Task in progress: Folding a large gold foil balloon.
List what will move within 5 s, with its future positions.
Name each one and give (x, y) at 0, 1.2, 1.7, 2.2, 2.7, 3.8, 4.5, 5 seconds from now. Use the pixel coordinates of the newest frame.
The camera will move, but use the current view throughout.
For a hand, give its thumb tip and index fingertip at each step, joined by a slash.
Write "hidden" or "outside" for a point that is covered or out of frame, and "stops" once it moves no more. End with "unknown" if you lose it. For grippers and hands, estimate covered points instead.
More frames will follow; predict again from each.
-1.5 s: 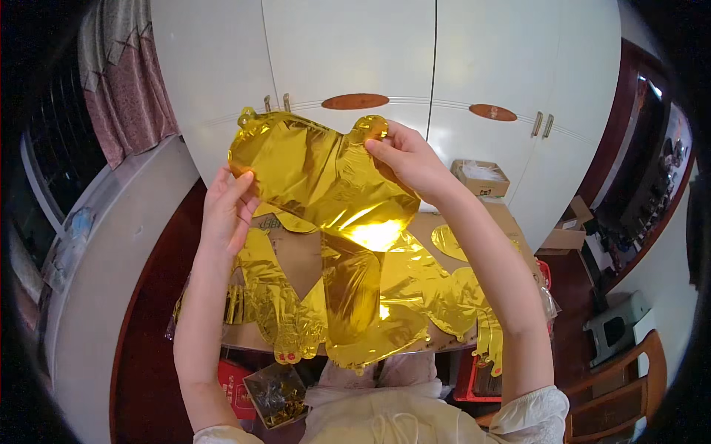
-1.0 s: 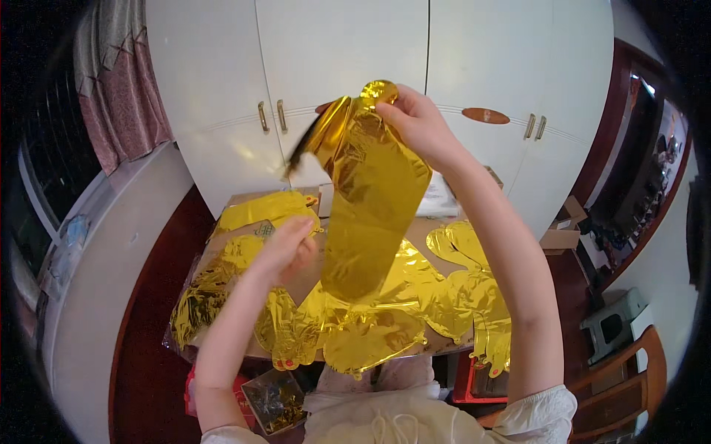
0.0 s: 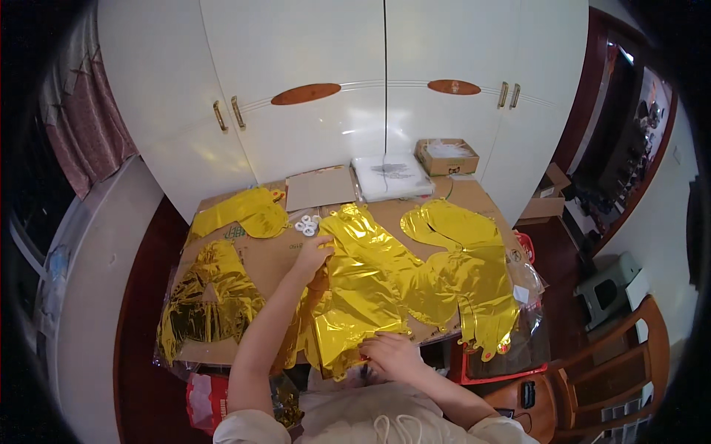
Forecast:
gold foil letter balloon: (358, 297) (345, 311) (352, 310) (354, 307) (352, 308) (347, 309) stops
left hand: (333, 247)/(334, 237) (313, 385)/(312, 379) (337, 370)/(347, 369) (331, 366)/(336, 367) (336, 371)/(341, 369) (334, 376)/(339, 374) stops
right hand: (367, 356)/(365, 350) (385, 358)/(376, 351) (385, 361)/(376, 354) (380, 364)/(372, 348) (376, 272)/(372, 256) (374, 273)/(369, 259) stops

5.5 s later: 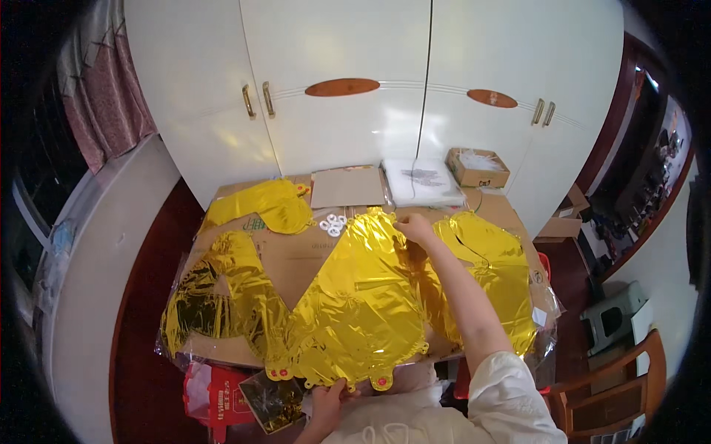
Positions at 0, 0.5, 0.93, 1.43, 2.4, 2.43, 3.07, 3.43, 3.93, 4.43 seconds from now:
left hand: (341, 379)/(346, 380) (342, 381)/(347, 384) (341, 381)/(346, 383) (339, 378)/(347, 381) (331, 384)/(336, 388) (325, 364)/(329, 366) (342, 276)/(347, 279) (352, 289)/(351, 276) (354, 292)/(354, 275) (351, 282)/(350, 259)
right hand: (393, 226)/(400, 222) (389, 226)/(397, 220) (390, 224)/(395, 221) (387, 224)/(396, 222) (368, 283)/(367, 272) (368, 283)/(367, 272) (367, 285)/(365, 274) (375, 282)/(370, 266) (370, 283)/(365, 267) (370, 285)/(365, 278)

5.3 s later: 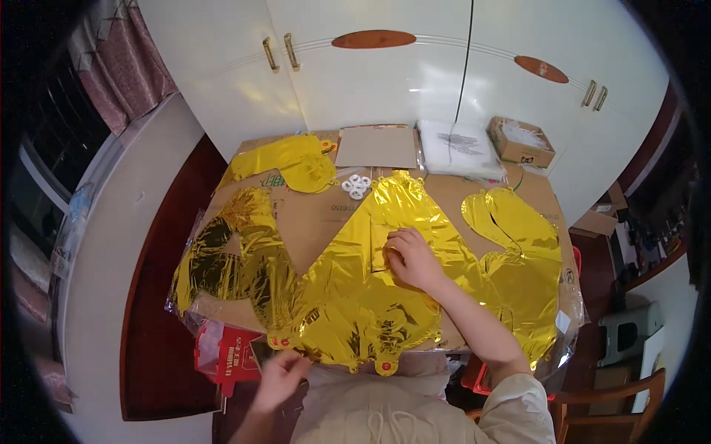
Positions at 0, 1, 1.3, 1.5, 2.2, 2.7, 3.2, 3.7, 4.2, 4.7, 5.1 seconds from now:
gold foil letter balloon: (383, 294) (400, 297) (402, 297) (400, 298) (401, 298) (398, 301) (400, 300) (401, 300) (403, 301) (407, 302) (393, 324)
large gold foil balloon: (400, 224) (400, 224) (400, 224) (400, 224) (400, 224) (400, 224) (415, 254) (414, 256) (415, 257) (417, 261) (415, 263)
left hand: (308, 358)/(305, 357) (388, 359)/(386, 350) (402, 361)/(398, 355) (402, 360)/(397, 353) (394, 340)/(393, 321) (389, 343)/(382, 298) (385, 349)/(387, 300) (384, 345)/(386, 298) (386, 345)/(394, 304) (404, 322)/(413, 291) (428, 276)/(418, 255)
right hand: (393, 255)/(392, 246) (400, 308)/(390, 290) (405, 298)/(394, 281) (409, 285)/(399, 273) (414, 324)/(404, 308) (413, 325)/(403, 310) (445, 299)/(438, 283) (467, 294)/(481, 276) (479, 307)/(496, 300) (475, 296)/(488, 279) (425, 303)/(435, 285)

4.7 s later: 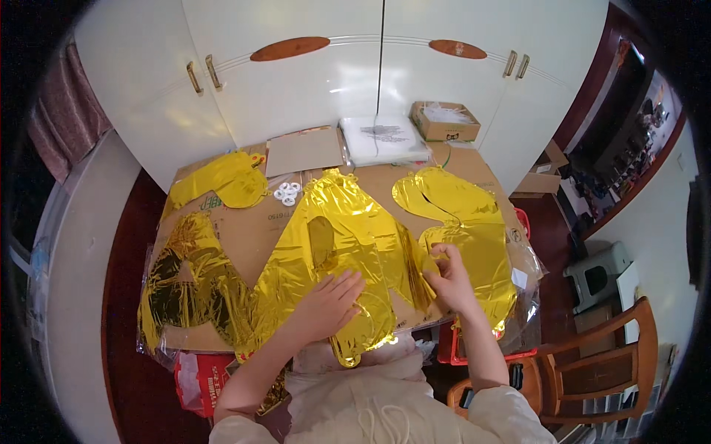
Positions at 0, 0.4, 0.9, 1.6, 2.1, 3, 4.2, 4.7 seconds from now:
gold foil letter balloon: (355, 293) (348, 317) (347, 339) (344, 342) (343, 343) (339, 341) hidden hidden
left hand: (358, 312)/(359, 281) (369, 263)/(356, 247) (343, 275)/(337, 247) (346, 282)/(347, 261) (344, 282)/(345, 262) (367, 253)/(372, 237) (372, 220)/(361, 191) (371, 224)/(361, 192)
right hand: (420, 273)/(429, 254) (372, 289)/(378, 270) (381, 235)/(377, 215) (371, 265)/(365, 236) (379, 280)/(372, 249) (378, 285)/(371, 259) (359, 321)/(365, 284) (345, 326)/(355, 292)

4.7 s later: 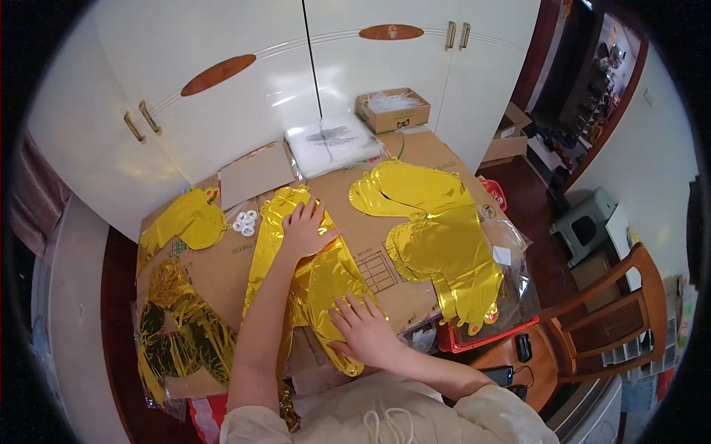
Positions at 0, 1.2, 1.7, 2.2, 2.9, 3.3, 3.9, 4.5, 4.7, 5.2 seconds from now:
left hand: (337, 233)/(321, 202) (337, 232)/(320, 202) (359, 288)/(364, 269) (340, 250)/(337, 223) (342, 242)/(323, 198) unknown
right hand: (332, 344)/(333, 309) (358, 316)/(361, 294) (357, 318)/(361, 294) (357, 318)/(361, 294) (358, 325)/(360, 299) (367, 285)/(368, 273) (345, 248)/(352, 222) (364, 278)/(369, 241) (365, 282)/(367, 244) (369, 289)/(367, 249)

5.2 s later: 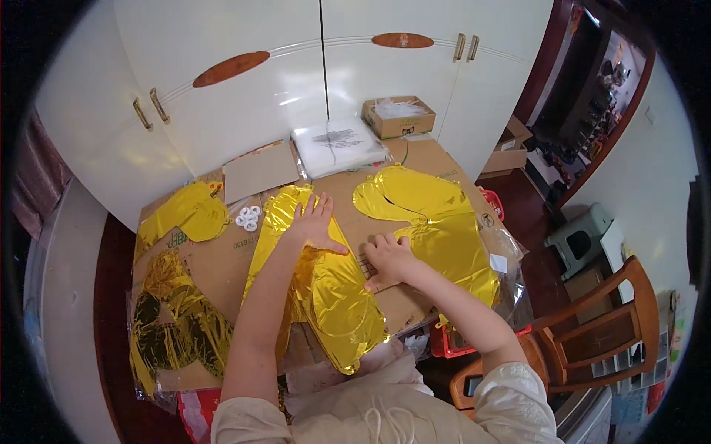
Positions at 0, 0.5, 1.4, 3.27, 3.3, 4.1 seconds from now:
large gold foil balloon: (324, 273) (321, 272) (326, 280) (337, 280) stops
right hand: (367, 290)/(367, 251) (370, 287)/(364, 250) (347, 304)/(339, 275) (361, 283)/(353, 276) stops

